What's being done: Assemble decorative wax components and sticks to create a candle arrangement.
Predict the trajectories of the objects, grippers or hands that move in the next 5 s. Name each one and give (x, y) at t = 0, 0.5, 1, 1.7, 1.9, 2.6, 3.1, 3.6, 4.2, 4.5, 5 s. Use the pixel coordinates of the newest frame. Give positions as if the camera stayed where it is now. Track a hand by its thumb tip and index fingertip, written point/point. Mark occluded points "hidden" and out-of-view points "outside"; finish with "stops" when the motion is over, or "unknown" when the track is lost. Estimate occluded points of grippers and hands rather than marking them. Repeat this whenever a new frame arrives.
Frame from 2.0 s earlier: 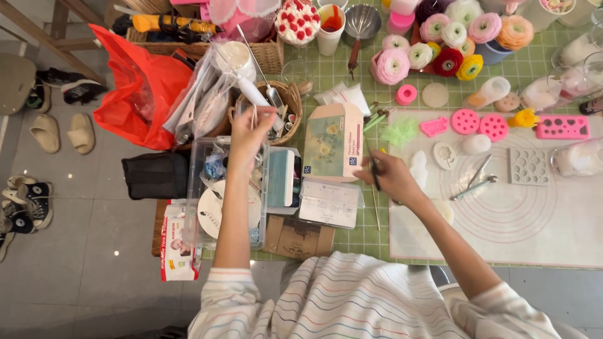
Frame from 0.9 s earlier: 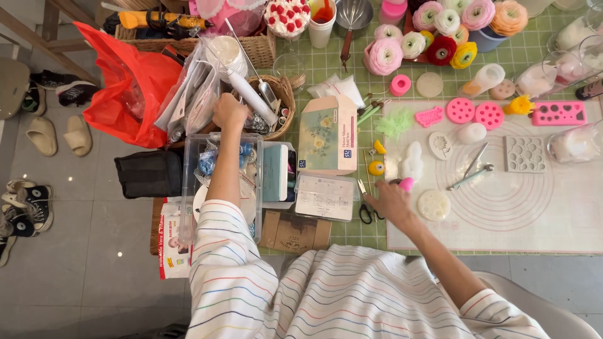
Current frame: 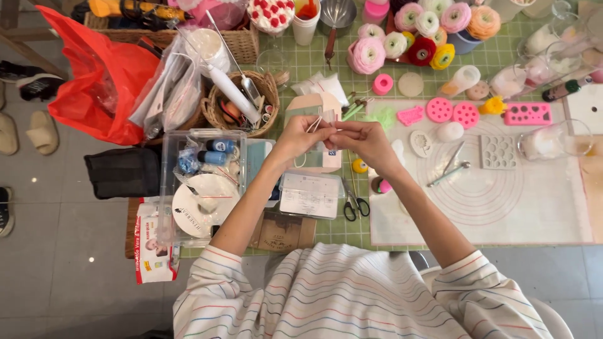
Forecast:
white candle wick: (313, 125) (327, 129) (332, 122) (304, 103) (307, 111) hidden hidden (392, 161) (550, 168) (586, 176) (589, 185)
clear bag of metal wick tabs: (326, 139) (341, 141) (343, 123) (335, 121) (337, 116) (331, 131) (240, 107) hidden hidden hidden hidden
small metal wick tab: hidden hidden hidden hidden hidden hidden hidden hidden (551, 165) (587, 169) (592, 181)
left hand: (332, 129)/(333, 131) (343, 134)/(345, 137) (342, 128)/(335, 136) (329, 112)/(315, 91) (326, 116)/(329, 110) (338, 135)/(336, 119) (232, 100)/(215, 90) (410, 129)/(423, 122) (559, 176)/(570, 149) (589, 180)/(582, 173) (592, 190)/(586, 190)
right hand: (337, 136)/(331, 124) (351, 137)/(340, 130) (359, 129)/(357, 124) (357, 126)/(344, 114) (353, 120)/(345, 113) (343, 129)/(341, 124) (398, 116)/(391, 107) (443, 148)/(433, 148) (561, 168)/(547, 163) (600, 173)/(585, 170) (602, 182)/(589, 183)

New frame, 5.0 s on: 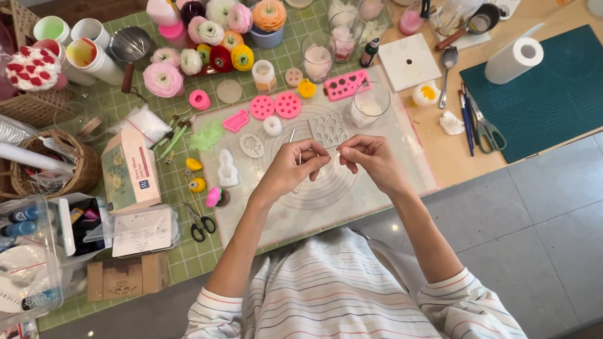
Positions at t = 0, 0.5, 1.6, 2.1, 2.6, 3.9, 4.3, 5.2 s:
white candle wick: (325, 157) (327, 149) (498, 3) hidden hidden (430, 68) (437, 83) (440, 90)
small metal wick tab: (339, 150) (343, 138) hidden hidden hidden (477, 45) (449, 83) (450, 86)
left hand: (327, 161)/(326, 162) (326, 156)/(324, 158) (494, 2)/(487, 3) outside (465, 2)/(464, 8) (444, 36)/(443, 38) (432, 89)/(433, 82) (437, 96)/(431, 98)
right hand: (344, 149)/(340, 152) (347, 138)/(344, 143) (499, 48)/(493, 50) (475, 57)/(466, 60) (495, 54)/(482, 55) (486, 44)/(478, 41) (459, 84)/(445, 78) (457, 87)/(452, 85)

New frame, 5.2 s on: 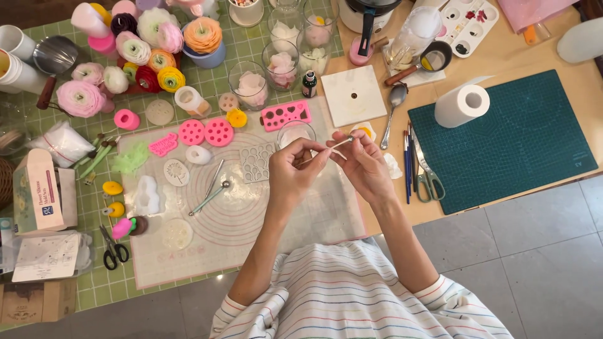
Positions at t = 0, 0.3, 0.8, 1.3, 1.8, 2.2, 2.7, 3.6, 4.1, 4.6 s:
white candle wick: (332, 147) (336, 145) (337, 145) (341, 151) (340, 148) stops
small metal wick tab: (351, 138) (357, 137) (358, 136) (360, 141) stops
left hand: (327, 153)/(323, 154) (330, 151)/(325, 153) (332, 150)/(328, 152) (338, 156)/(336, 153) (342, 151)/(338, 146) (342, 147)/(337, 144) (344, 147)/(339, 144) (345, 147)/(344, 142) stops
right hand: (358, 140)/(353, 137) (364, 141)/(360, 136) (360, 141)/(360, 136) (364, 145)/(362, 134) (363, 149)/(358, 137) stops

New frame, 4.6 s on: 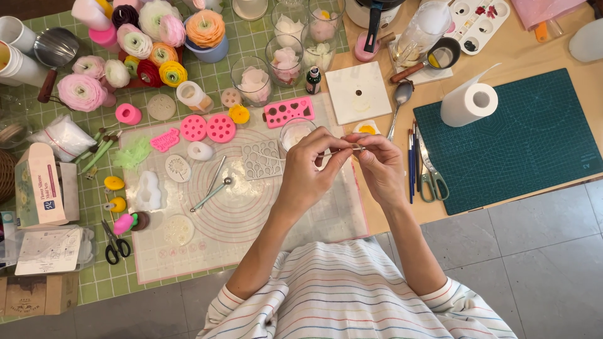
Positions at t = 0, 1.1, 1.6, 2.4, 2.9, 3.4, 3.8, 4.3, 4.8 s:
white candle wick: (345, 150) (349, 148) (356, 152) (328, 122) (347, 153) (354, 158) (349, 155) (345, 148) (332, 147)
small metal wick tab: (362, 148) (363, 147) (362, 151) (362, 152) (364, 150) (361, 158) (361, 154) (354, 149) (347, 145)
left hand: (349, 152)/(349, 148) (352, 151)/(348, 143) (353, 153)/(348, 156) (357, 156)/(352, 153) (359, 156)/(355, 147) (356, 159)/(352, 161) (359, 153)/(353, 152) (348, 145)/(348, 147) (343, 146)/(339, 148)

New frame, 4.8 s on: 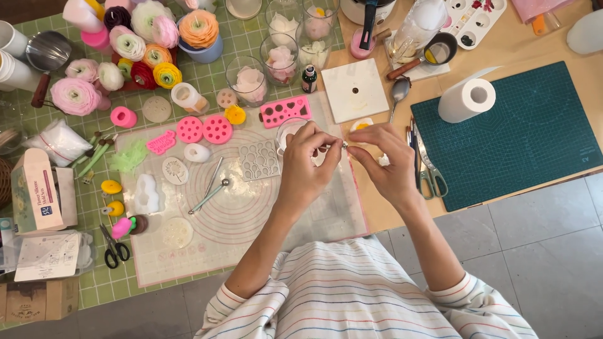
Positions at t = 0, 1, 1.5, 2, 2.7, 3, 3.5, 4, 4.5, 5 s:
white candle wick: (330, 146) (341, 154) (339, 159) (353, 148) (355, 141) (347, 142) (332, 158) (260, 179) (226, 171) (237, 180)
small metal wick tab: (345, 144) (350, 151) (351, 157) (347, 153) (339, 156) (331, 157) (317, 176) (252, 197) hidden hidden
left hand: (341, 145)/(336, 147) (353, 162)/(350, 146) (352, 164)/(349, 155) (343, 155)/(347, 150) (331, 155)/(337, 162) (323, 158)/(330, 163) (308, 175)/(317, 180) (243, 201)/(253, 204) (226, 202)/(233, 211) (179, 235)/(166, 227)
right hand: (351, 149)/(353, 135) (357, 155)/(360, 151) (358, 157)/(362, 154) (361, 150)/(355, 131) (390, 113)/(374, 115) (385, 114)/(367, 112) (369, 118)/(359, 121) (298, 138)/(276, 140) (227, 190)/(214, 186) (241, 188)/(231, 193)

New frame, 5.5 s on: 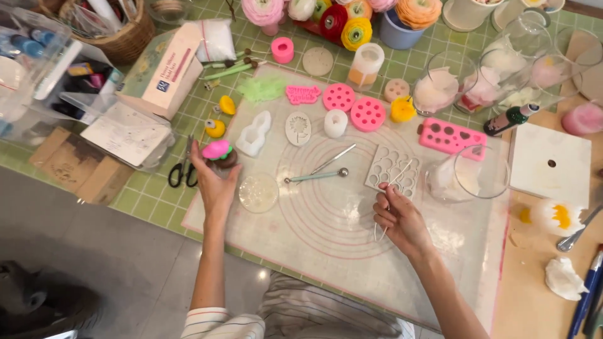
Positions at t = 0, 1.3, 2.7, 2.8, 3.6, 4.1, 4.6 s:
white candle wick: (392, 184) (392, 200) (389, 202) (389, 201) (391, 224) (394, 243) (389, 225)
pink wax tulip in brown pot: (220, 153) (382, 143) (394, 162) (398, 165) (399, 163) (407, 174) (407, 172)
left hand: (241, 165)/(194, 139) (377, 149)/(384, 128) (398, 191)/(391, 133) (399, 196)/(398, 141) (400, 195)/(400, 155) (407, 207)/(411, 162) (408, 204)/(410, 161)
right hand: (393, 188)/(382, 189) (398, 208)/(383, 216) (398, 202)/(383, 209) (399, 202)/(384, 209) (404, 197)/(402, 195) (406, 197)/(397, 191) (409, 196)/(402, 188)

